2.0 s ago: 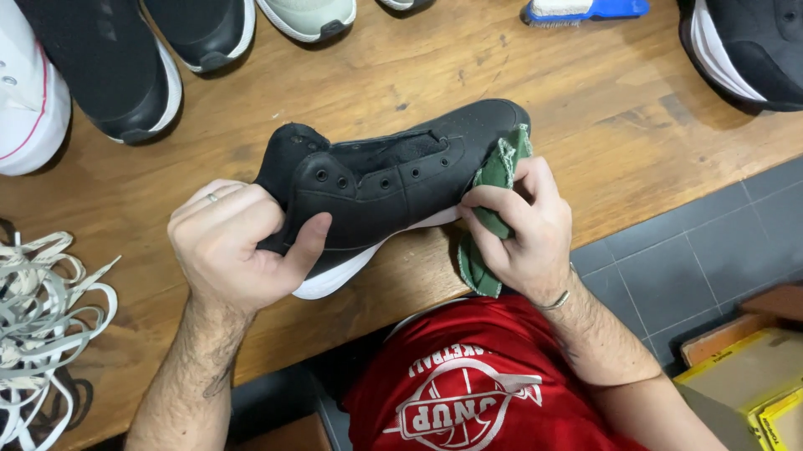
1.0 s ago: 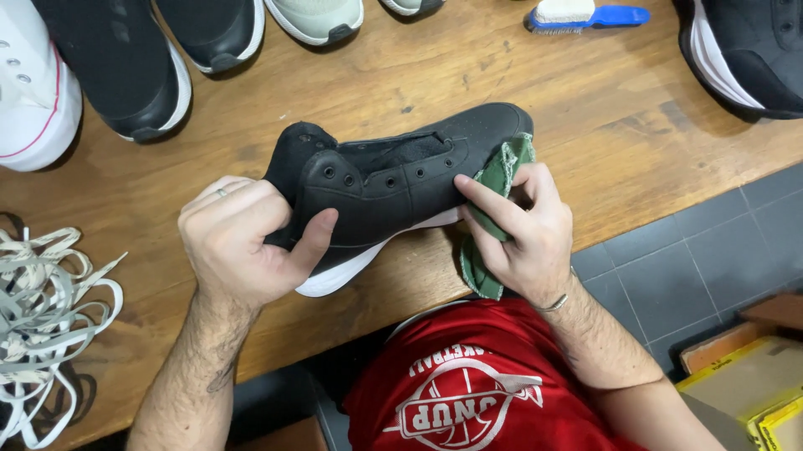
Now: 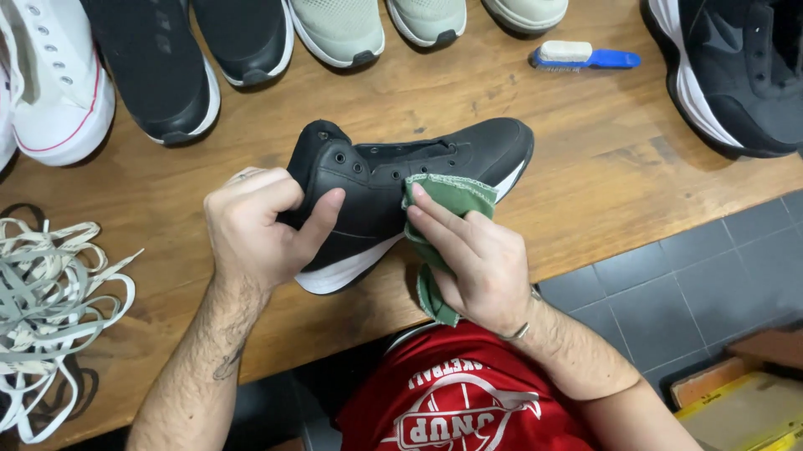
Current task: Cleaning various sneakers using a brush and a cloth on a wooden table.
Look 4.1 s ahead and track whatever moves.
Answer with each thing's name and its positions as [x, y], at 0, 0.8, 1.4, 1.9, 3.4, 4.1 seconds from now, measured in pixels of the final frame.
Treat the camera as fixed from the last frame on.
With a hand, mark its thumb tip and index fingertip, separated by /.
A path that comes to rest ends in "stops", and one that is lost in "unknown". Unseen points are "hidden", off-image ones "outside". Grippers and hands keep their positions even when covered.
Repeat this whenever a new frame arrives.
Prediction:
black high-top sneaker: [391, 194] [374, 179] [359, 174] [368, 173] [375, 202] [379, 184]
green cloth: [445, 225] [474, 187] [341, 292] [474, 210] [458, 311] [403, 279]
left hand: [342, 186]/[286, 229] [305, 150]/[261, 204] [271, 146]/[256, 210] [293, 157]/[276, 219] [339, 225]/[340, 239] [336, 207]/[329, 234]
right hand: [430, 247]/[411, 214] [472, 167]/[478, 128] [332, 313]/[304, 281] [469, 187]/[456, 166] [461, 314]/[436, 295] [394, 288]/[382, 269]

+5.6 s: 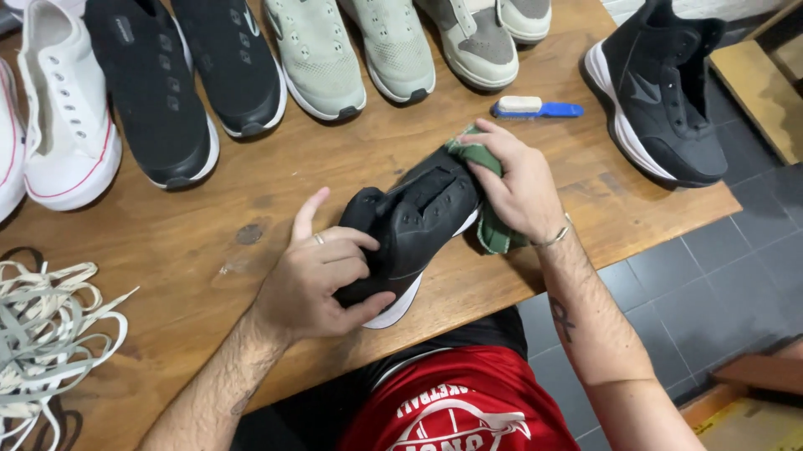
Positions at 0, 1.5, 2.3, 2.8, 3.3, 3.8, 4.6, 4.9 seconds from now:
black high-top sneaker: [414, 225] [355, 228] [334, 234] [335, 234] [334, 234] [312, 241] [345, 247] [570, 175]
green cloth: [487, 188] [460, 276] [465, 230] [435, 277] [528, 217] [408, 144] stops
blue shoe brush: [536, 109] [536, 109] [536, 109] [536, 109] [536, 109] [516, 106] [499, 141] [499, 141]
left hand: [392, 288]/[361, 282] [316, 231]/[340, 218] [376, 266]/[359, 212] [382, 257]/[348, 233] [384, 261]/[345, 230] [366, 245]/[331, 213] [361, 241]/[322, 249] [630, 117]/[630, 71]
right hand: [470, 159]/[457, 137] [475, 258]/[469, 227] [480, 238]/[471, 211] [443, 290]/[438, 256] [546, 205]/[542, 174] [520, 99]/[517, 88] [506, 299]/[494, 260] [552, 376]/[577, 240]

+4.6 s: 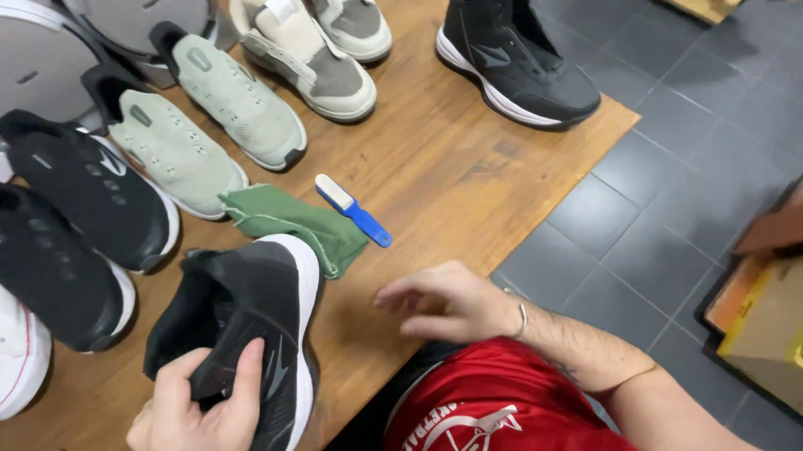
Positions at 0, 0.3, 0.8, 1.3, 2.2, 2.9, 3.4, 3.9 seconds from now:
black high-top sneaker: [245, 345] [370, 216] [688, 28] [617, 9] [502, 36] [508, 38] stops
black high-top sneaker: [512, 63] [512, 63] [512, 63] [499, 61] [441, 80] [448, 70] stops
left hand: [253, 335]/[213, 363] [364, 160]/[326, 129] [556, 36]/outside [456, 18]/[466, 10] [431, 90]/[399, 17] [484, 133]/[417, 57] [487, 128]/[424, 65] [413, 237]/[419, 216]
right hand: [403, 332]/[381, 299] [443, 407]/[436, 254] [685, 106]/[685, 65] [674, 54]/[649, 46] [547, 107]/[586, 49] [528, 109]/[567, 54] [539, 112]/[579, 61] [570, 104]/[606, 59]

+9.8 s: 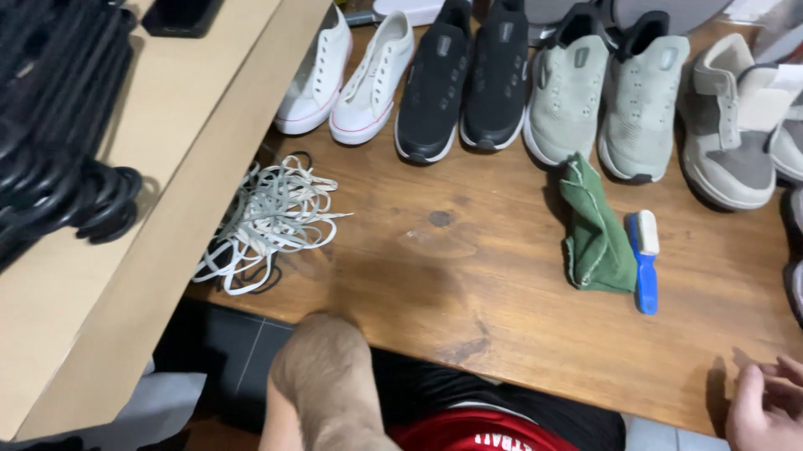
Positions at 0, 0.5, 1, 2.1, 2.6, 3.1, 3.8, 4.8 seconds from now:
green cloth: [593, 232] [593, 232] [593, 232] [593, 232] [593, 232] [593, 232] [593, 232] [650, 257]
white canvas sneaker with red stripe: [373, 80] [373, 80] [373, 80] [373, 80] [371, 77] [371, 71] [411, 56] [540, 151]
right hand: [750, 361]/[768, 361] [764, 369]/[790, 364] [761, 372]/[786, 370] unknown

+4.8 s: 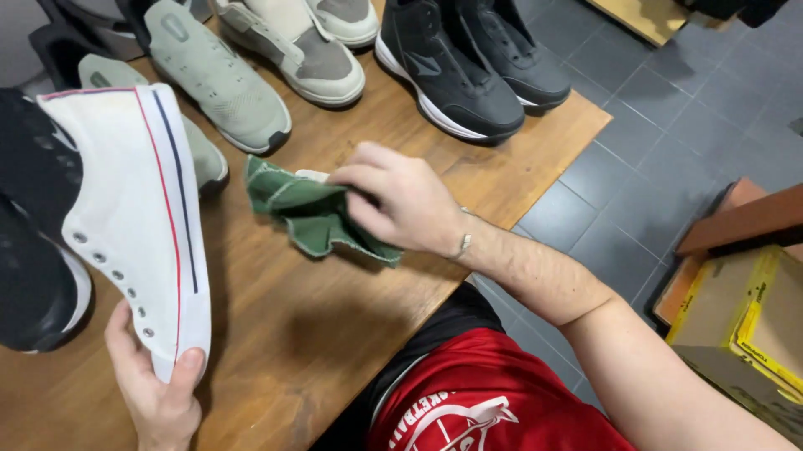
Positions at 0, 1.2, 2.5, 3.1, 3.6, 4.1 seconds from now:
green cloth: [316, 213] [388, 160] stops
blue shoe brush: [316, 177] [376, 175] [324, 327] [330, 319] [361, 323] [354, 304]
white canvas sneaker with red stripe: [138, 219] [221, 259] [247, 301] [253, 307] [265, 302] [277, 294]
left hand: [192, 353]/[132, 297] [266, 340]/[192, 283] [274, 356]/[221, 300] [291, 355]/[229, 299] [292, 359]/[231, 297] [294, 363]/[230, 297]
right hand: [349, 194]/[331, 182] [376, 188]/[365, 169] [320, 343]/[291, 310] [326, 335]/[298, 302] [352, 328]/[322, 304] [357, 321]/[333, 293]

